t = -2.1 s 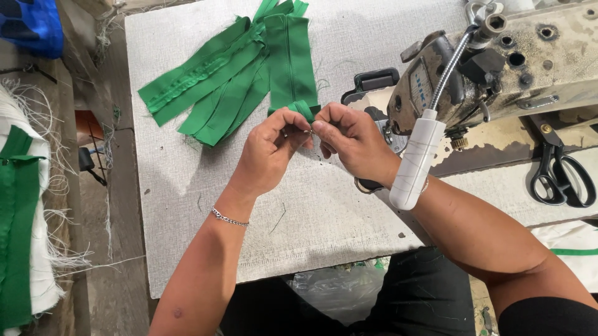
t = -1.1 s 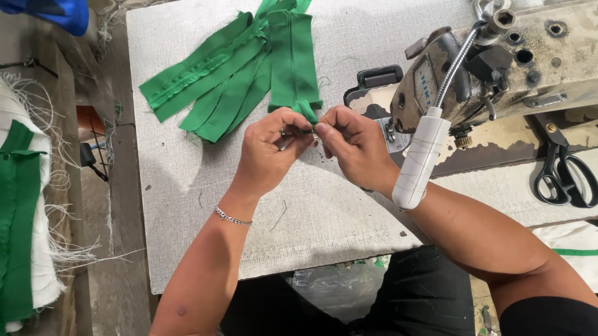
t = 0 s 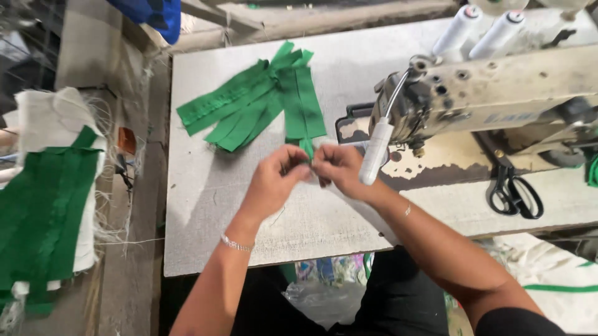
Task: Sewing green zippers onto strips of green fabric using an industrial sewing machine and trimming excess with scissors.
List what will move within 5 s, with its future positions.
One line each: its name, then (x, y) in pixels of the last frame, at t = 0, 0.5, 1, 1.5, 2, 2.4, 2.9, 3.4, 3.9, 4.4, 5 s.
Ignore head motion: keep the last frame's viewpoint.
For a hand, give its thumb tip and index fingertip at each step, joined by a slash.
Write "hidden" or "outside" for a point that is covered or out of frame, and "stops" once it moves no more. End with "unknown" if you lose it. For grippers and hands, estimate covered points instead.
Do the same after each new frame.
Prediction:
green fabric strip with zipper: (303, 105) (326, 165) (327, 168) (328, 170) (330, 178) (328, 175) (336, 188) (334, 199) (320, 204) (306, 204) (325, 179)
left hand: (310, 169)/(309, 162) (350, 243)/(350, 242) (356, 240)/(352, 235) (360, 237)/(360, 236) (375, 242)/(375, 240) (366, 236)/(366, 235) (341, 221)/(341, 224) (326, 209)/(322, 209) (306, 192)/(303, 191) (287, 184)/(290, 164) (283, 152)/(248, 129)
right hand: (313, 167)/(319, 173) (353, 248)/(356, 255) (353, 248)/(357, 258) (367, 248)/(368, 262) (376, 231)/(365, 249) (381, 234)/(372, 246) (381, 271)/(382, 288) (382, 280)/(383, 300) (390, 290)/(391, 311) (380, 316)/(371, 315) outside/(360, 322)

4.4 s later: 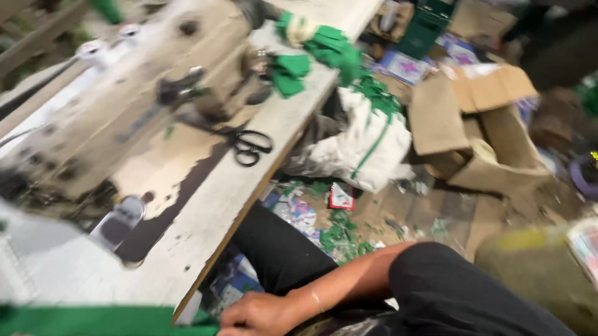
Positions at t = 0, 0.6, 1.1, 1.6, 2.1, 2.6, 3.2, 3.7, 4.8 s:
green fabric strip with zipper: (93, 321) (92, 283) (101, 300) outside outside outside outside hidden hidden
left hand: (68, 320)/(50, 302) outside (143, 331)/(129, 313) outside outside outside outside outside outside
right hand: (224, 334)/(229, 335) outside/(249, 335) (168, 242)/(159, 231) (166, 252)/(163, 239) (183, 227)/(176, 216) (179, 230)/(177, 218) (177, 226)/(176, 214) outside outside

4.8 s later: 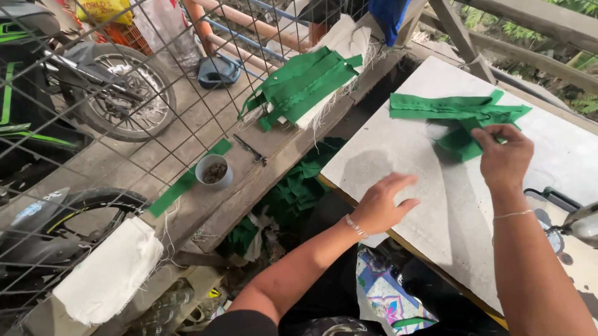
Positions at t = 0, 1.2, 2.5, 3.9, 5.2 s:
green fabric strip with zipper: (472, 138) (463, 255) (454, 239) (467, 231) (485, 215)
left hand: (418, 201)/(418, 178) (414, 199)/(430, 201) (440, 291)/(463, 258) (491, 283)/(511, 274) (508, 266)/(524, 254)
right hand: (474, 130)/(483, 133) (506, 317)/(509, 305) (493, 310)/(519, 282) (546, 251)/(536, 242) (529, 278)/(537, 263)

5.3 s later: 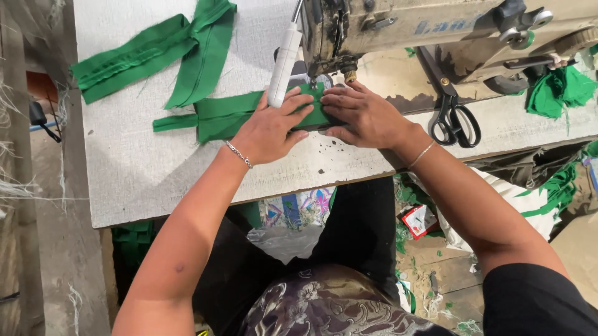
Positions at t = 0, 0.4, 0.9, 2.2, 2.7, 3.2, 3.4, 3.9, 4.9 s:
green fabric strip with zipper: (257, 114) (255, 104) (253, 99) (259, 104) (183, 178) (179, 178) (175, 182) stops
black tailor scissors: (449, 100) (449, 100) (449, 100) hidden hidden hidden (441, 154) (279, 200) (252, 183)
left hand: (309, 135)/(311, 112) (308, 127)/(309, 102) (306, 127)/(308, 97) (318, 129)/(315, 102) (244, 192)/(234, 163) (242, 190)/(229, 163) (242, 193)/(230, 165) (244, 191)/(230, 166) (236, 193)/(225, 169)
right hand: (321, 135)/(322, 112) (324, 118)/(324, 102) (326, 115)/(321, 102) unknown

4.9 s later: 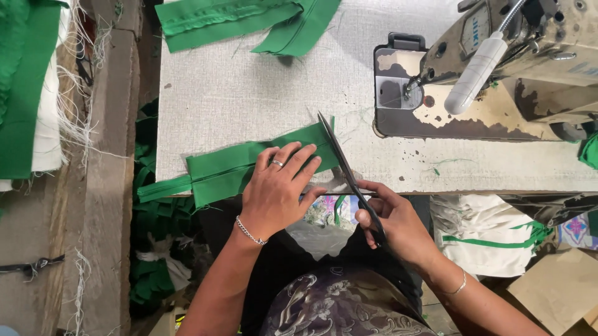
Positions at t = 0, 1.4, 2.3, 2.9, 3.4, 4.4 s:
green fabric strip with zipper: (262, 162) (402, 267) (421, 294) outside (417, 260) (439, 289)
black tailor scissors: (349, 179) (566, 172) stops
left hand: (324, 186)/(319, 159) (411, 268)/(402, 259) (430, 295)/(441, 299) (442, 330)/(443, 323) (393, 242)/(394, 215) (417, 254)/(417, 244)
right hand: (355, 213)/(357, 186) (415, 280)/(416, 279) (429, 276)/(416, 264) (433, 312)/(421, 268) (403, 231)/(397, 236) (418, 247)/(425, 254)

